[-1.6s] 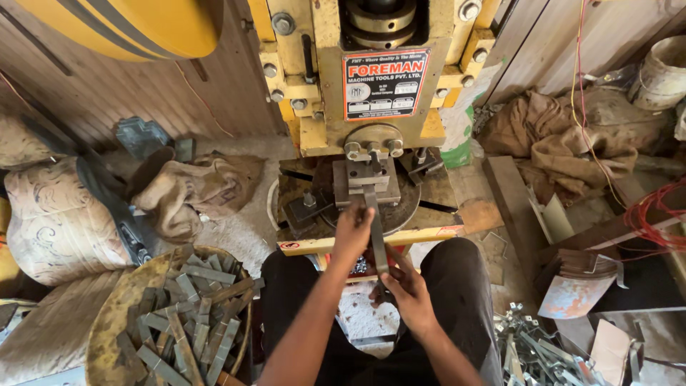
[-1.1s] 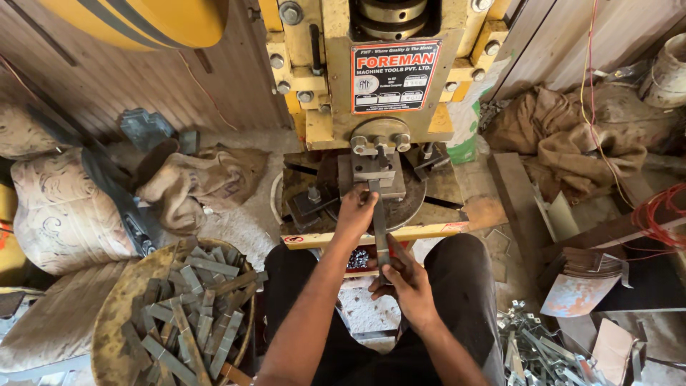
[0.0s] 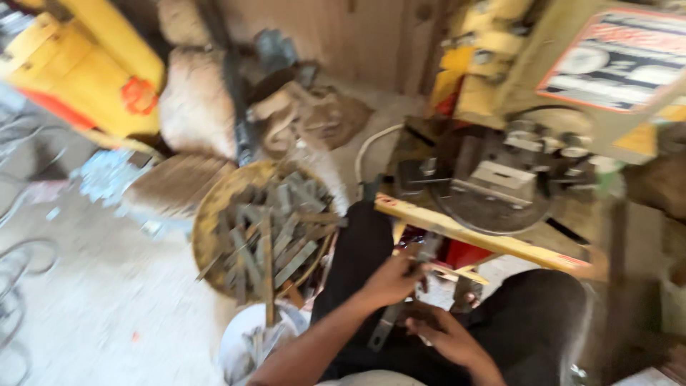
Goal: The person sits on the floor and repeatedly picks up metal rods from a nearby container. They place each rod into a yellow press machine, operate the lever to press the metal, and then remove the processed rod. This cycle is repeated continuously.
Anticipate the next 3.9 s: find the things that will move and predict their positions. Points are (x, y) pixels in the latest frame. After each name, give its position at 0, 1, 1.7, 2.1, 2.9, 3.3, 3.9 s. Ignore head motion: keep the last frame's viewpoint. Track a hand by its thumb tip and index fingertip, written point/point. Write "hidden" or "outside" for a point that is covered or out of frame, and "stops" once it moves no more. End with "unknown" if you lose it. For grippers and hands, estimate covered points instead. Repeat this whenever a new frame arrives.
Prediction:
long rusty metal strip: (268, 266) (266, 272) (501, 251) (505, 237) (490, 243) (492, 249) (507, 282)
left hand: (432, 266)/(431, 258) (269, 267)/(267, 260) (489, 238)/(495, 227) (504, 226)/(500, 226) (492, 208)/(494, 203) (499, 205)/(492, 197) (516, 275)/(509, 266)
right hand: (412, 323)/(406, 314) (431, 304)/(421, 298) (497, 296)/(495, 279) (498, 288)/(507, 263) (484, 290)/(494, 258) (494, 282)/(501, 254) (545, 293)/(515, 275)

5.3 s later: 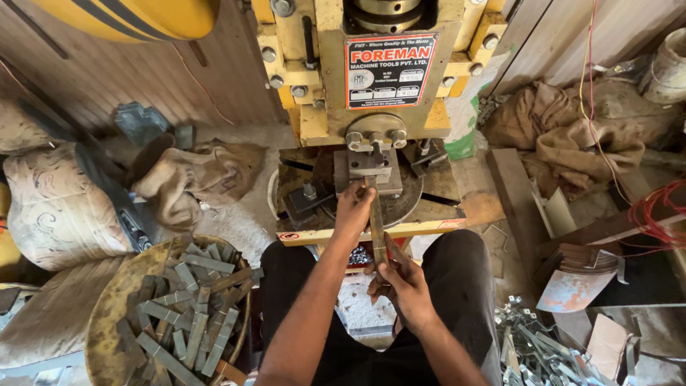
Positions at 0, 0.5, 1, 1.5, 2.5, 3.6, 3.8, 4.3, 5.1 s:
long rusty metal strip: (377, 231) (377, 224) (266, 339) hidden hidden hidden hidden hidden hidden
long grey metal strip: (169, 360) (169, 360) (169, 360) (171, 382) (370, 243) (384, 228) (384, 229) (383, 225) (389, 241)
left hand: (374, 189)/(372, 193) (375, 186)/(376, 188) (271, 322)/(266, 309) (189, 364)/(167, 382) (371, 242)/(370, 237) (379, 192)/(375, 187) (379, 192)/(377, 187) (376, 194)/(362, 187) (383, 232)/(378, 232)
right hand: (383, 265)/(386, 236) (385, 259)/(379, 240) (357, 308)/(349, 307) (342, 311)/(334, 313) (388, 279)/(382, 263) (390, 273)/(390, 242) (391, 271)/(389, 242) (391, 260)/(383, 246) (399, 272)/(389, 259)

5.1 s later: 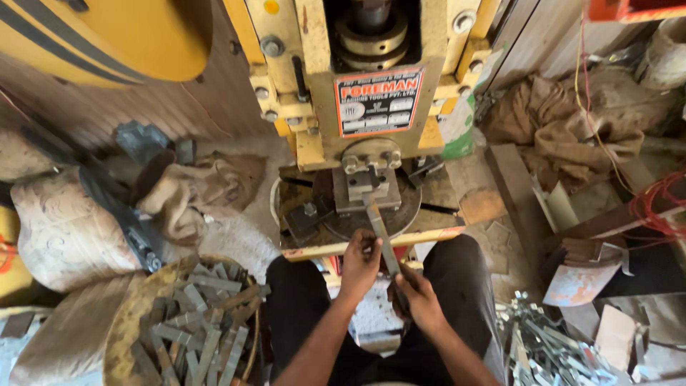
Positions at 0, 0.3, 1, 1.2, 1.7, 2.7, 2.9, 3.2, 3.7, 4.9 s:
long grey metal strip: (386, 249) (383, 249) (378, 252) (379, 254) (380, 258) outside outside hidden hidden hidden
long dark brownish metal strip: (164, 360) (164, 360) (164, 360) (164, 360) (164, 360) (164, 360) (164, 360) hidden hidden (374, 240)
left hand: (381, 239)/(376, 239) (379, 227)/(377, 227) (372, 219)/(370, 214) (373, 219)/(371, 212) (373, 219)/(371, 213) outside outside outside (191, 338)/(171, 339) (374, 206)/(371, 206)
right hand: (399, 278)/(389, 265) (394, 285)/(391, 259) (384, 286)/(386, 254) (385, 286)/(387, 255) (384, 285)/(385, 253) (364, 294)/(356, 289) (341, 299)/(335, 293) (336, 313)/(329, 312) (373, 302)/(365, 302) (386, 286)/(388, 257)

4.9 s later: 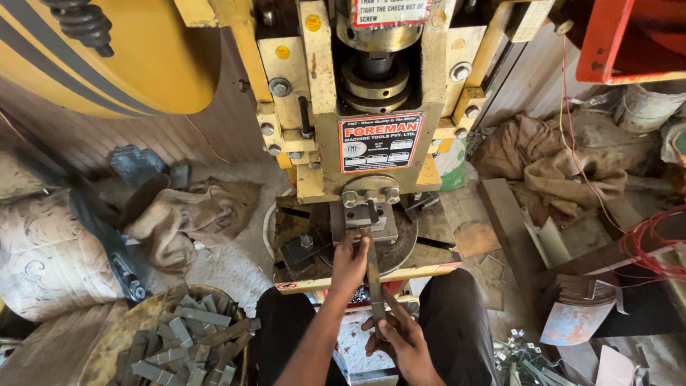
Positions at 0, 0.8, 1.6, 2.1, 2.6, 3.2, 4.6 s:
long dark brownish metal strip: (373, 279) (372, 278) (388, 310) (373, 278) (371, 276) (376, 288) hidden
left hand: (368, 238)/(365, 238) (365, 236)/(366, 239) (393, 290)/(387, 291) (369, 243)/(371, 248) (367, 239)/(359, 234) (375, 238)/(371, 238) outside
right hand: (382, 322)/(383, 291) (380, 317)/(378, 286) (407, 304)/(397, 293) (386, 318)/(386, 289) (383, 319)/(383, 286) (385, 313)/(385, 286) (312, 372)/(305, 374)

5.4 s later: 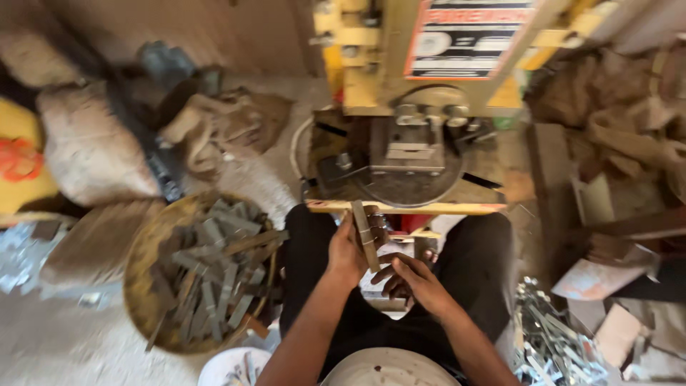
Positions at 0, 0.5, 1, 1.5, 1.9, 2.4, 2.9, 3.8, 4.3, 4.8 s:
short grey metal strip: (366, 236) (416, 193) (411, 174) (410, 179) (411, 179) (422, 222) (416, 185) (408, 177) (408, 176) (403, 196)
left hand: (346, 213)/(372, 212) (399, 204)/(409, 199) (411, 175)/(413, 176) (411, 166)/(414, 166) (411, 167)/(411, 169) (418, 224)/(421, 207) (417, 200)/(417, 204) (406, 172)/(407, 164) (407, 170)/(407, 166) (294, 297)/(293, 282)
right hand: (394, 264)/(380, 265) (427, 221)/(421, 219) (417, 194)/(426, 178) (414, 185)/(418, 167) (416, 183)/(419, 169) (436, 218)/(435, 218) (418, 164)/(418, 168) (416, 184)/(418, 165) (415, 181)/(416, 167) (404, 221)/(407, 214)

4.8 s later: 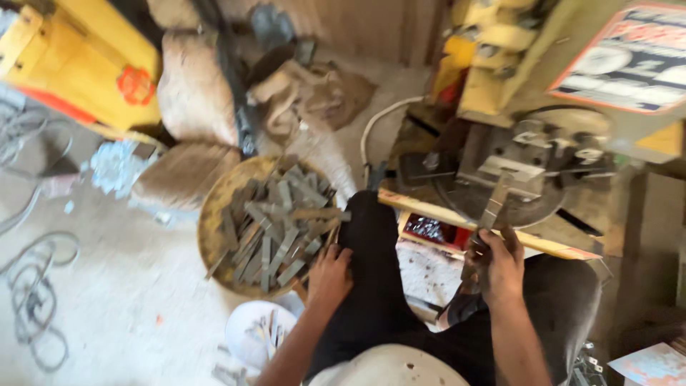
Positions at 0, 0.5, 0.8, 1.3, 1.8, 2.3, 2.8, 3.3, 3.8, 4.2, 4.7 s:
short grey metal strip: (492, 209) (372, 211) hidden hidden hidden hidden hidden hidden hidden hidden hidden
short grey metal strip: (329, 252) (329, 252) (329, 252) (329, 252) (306, 260) (483, 222) (525, 213) (524, 188) (520, 194) (521, 198) (500, 211)
left hand: (345, 268)/(349, 254) (346, 273)/(346, 264) (339, 275)/(339, 267) (317, 253)/(320, 231) (278, 262)/(269, 250) (406, 225)/(412, 214) (500, 221)/(503, 211) (507, 177)/(509, 176) (508, 180)/(509, 179) (505, 182)/(508, 181) (458, 178)/(484, 194)
right hand: (484, 235)/(489, 229) (364, 251)/(369, 237) (347, 268)/(340, 248) (397, 266)/(392, 260) (325, 264)/(327, 252) (471, 251)/(475, 235) (503, 234)/(505, 226) (509, 194)/(519, 179) (511, 197)/(518, 182) (511, 198)/(518, 187) (491, 230)/(491, 224)

